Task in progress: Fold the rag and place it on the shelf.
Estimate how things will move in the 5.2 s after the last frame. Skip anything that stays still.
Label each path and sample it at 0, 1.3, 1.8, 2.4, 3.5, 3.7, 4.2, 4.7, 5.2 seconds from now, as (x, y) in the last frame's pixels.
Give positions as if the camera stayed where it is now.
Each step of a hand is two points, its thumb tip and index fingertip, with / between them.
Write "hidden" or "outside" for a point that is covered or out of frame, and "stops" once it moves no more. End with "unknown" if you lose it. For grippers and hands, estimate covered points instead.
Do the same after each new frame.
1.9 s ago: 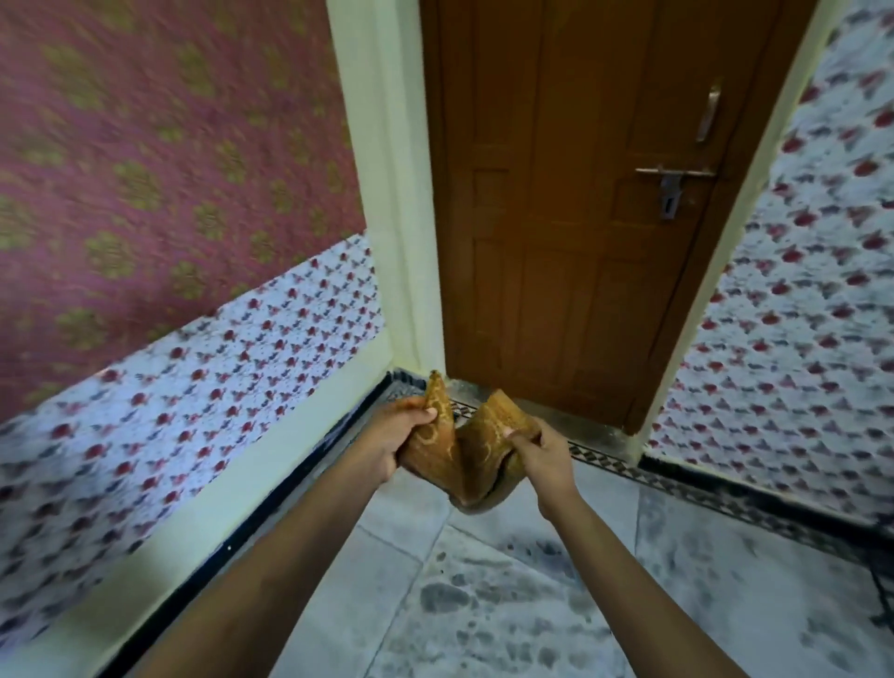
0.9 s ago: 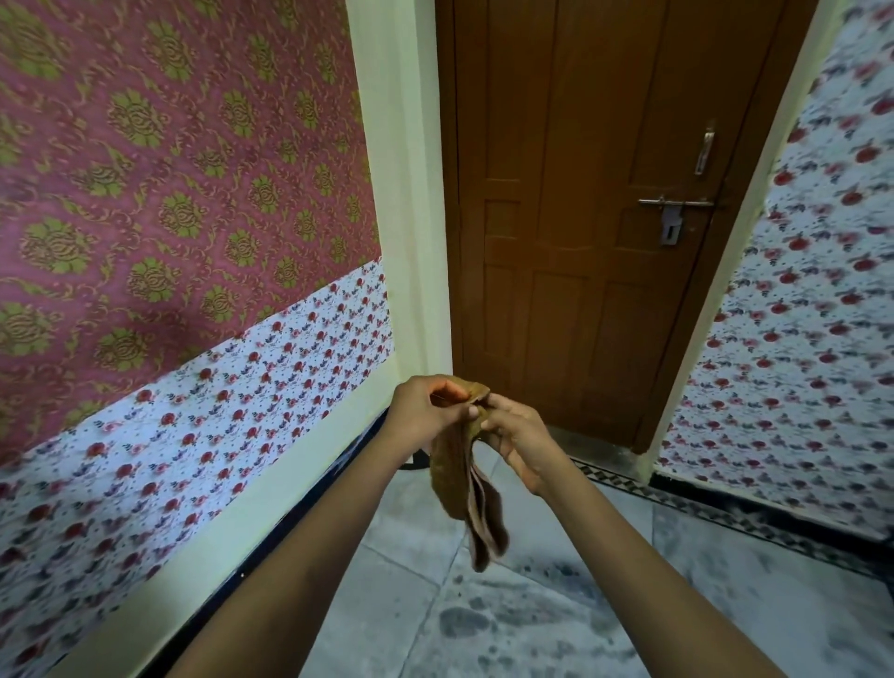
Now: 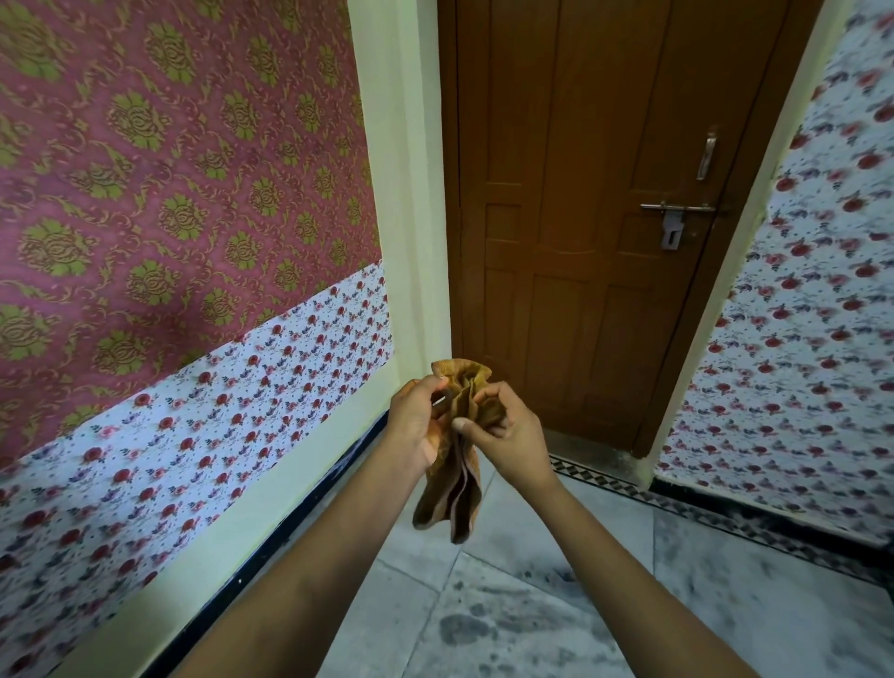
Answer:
mustard-brown patterned rag: (457, 447) (452, 445) (408, 388) (395, 395) (411, 422) (420, 420) (435, 395) (416, 418) (400, 373)
left hand: (447, 382)/(454, 383) (420, 333)/(428, 339) (383, 254)/(391, 232) (310, 297)/(317, 295) (404, 352)/(414, 345) (383, 342)/(389, 333) (415, 367)/(407, 346) (417, 343)/(439, 332) (347, 309)/(369, 288)
right hand: (454, 420)/(473, 400) (512, 399)/(514, 395) (497, 427)/(493, 401) (508, 381)/(500, 381) (453, 362)/(465, 352) (436, 369)/(431, 368) (411, 351)/(411, 335) (483, 378)/(469, 386) (494, 393)/(453, 401)

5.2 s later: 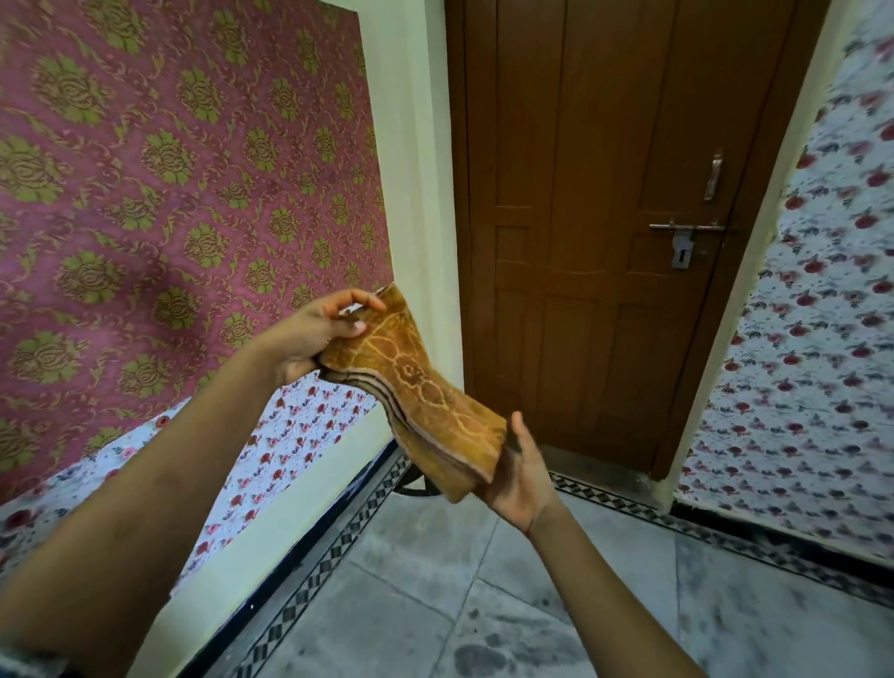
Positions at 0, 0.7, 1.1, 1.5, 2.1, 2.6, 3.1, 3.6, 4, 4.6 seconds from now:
mustard-brown patterned rag: (416, 394) (398, 396) (398, 373) (399, 363) (428, 432) (420, 440) (429, 428) (404, 412) (383, 397) (445, 430)
left hand: (365, 332)/(386, 312) (351, 344)/(374, 305) (359, 322)/(381, 284) (332, 349)/(349, 303) (406, 399)/(417, 358) (415, 399)/(411, 388) (401, 399)/(409, 410) (380, 380)/(376, 387) (367, 350)/(360, 359) (421, 411)/(409, 388)
right hand: (509, 413)/(467, 422) (466, 442)/(454, 433) (447, 455)/(444, 441) (497, 354)/(493, 364) (448, 380)/(453, 373) (467, 371)/(454, 373) (437, 404)/(435, 411) (424, 435)/(445, 409) (407, 459)/(421, 464) (468, 397)/(467, 409)

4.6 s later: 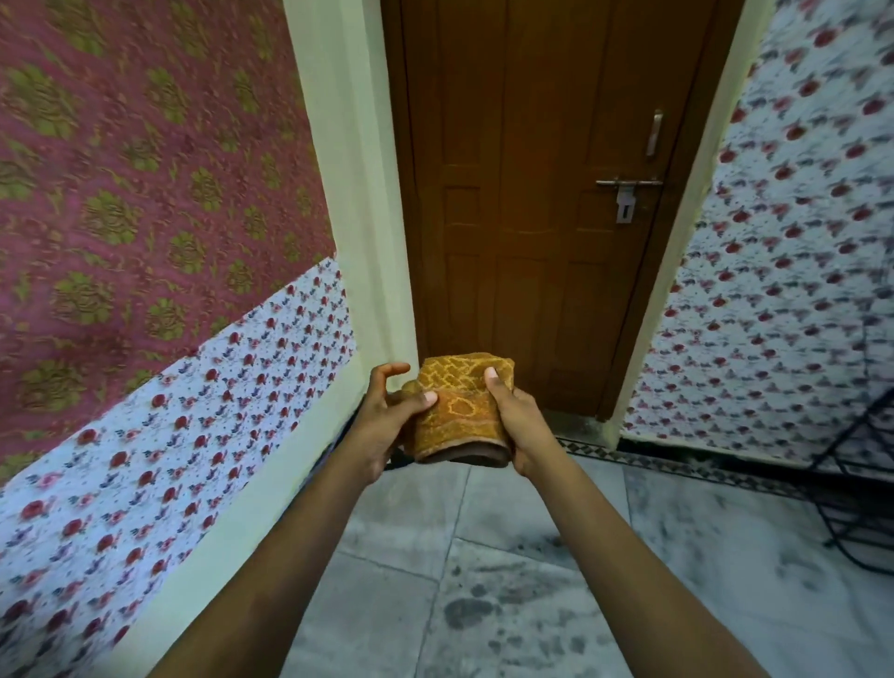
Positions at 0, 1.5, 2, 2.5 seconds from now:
mustard-brown patterned rag: (461, 407) outside outside outside
left hand: (437, 390)/(416, 366) outside outside outside
right hand: (482, 369)/(476, 382) outside outside outside

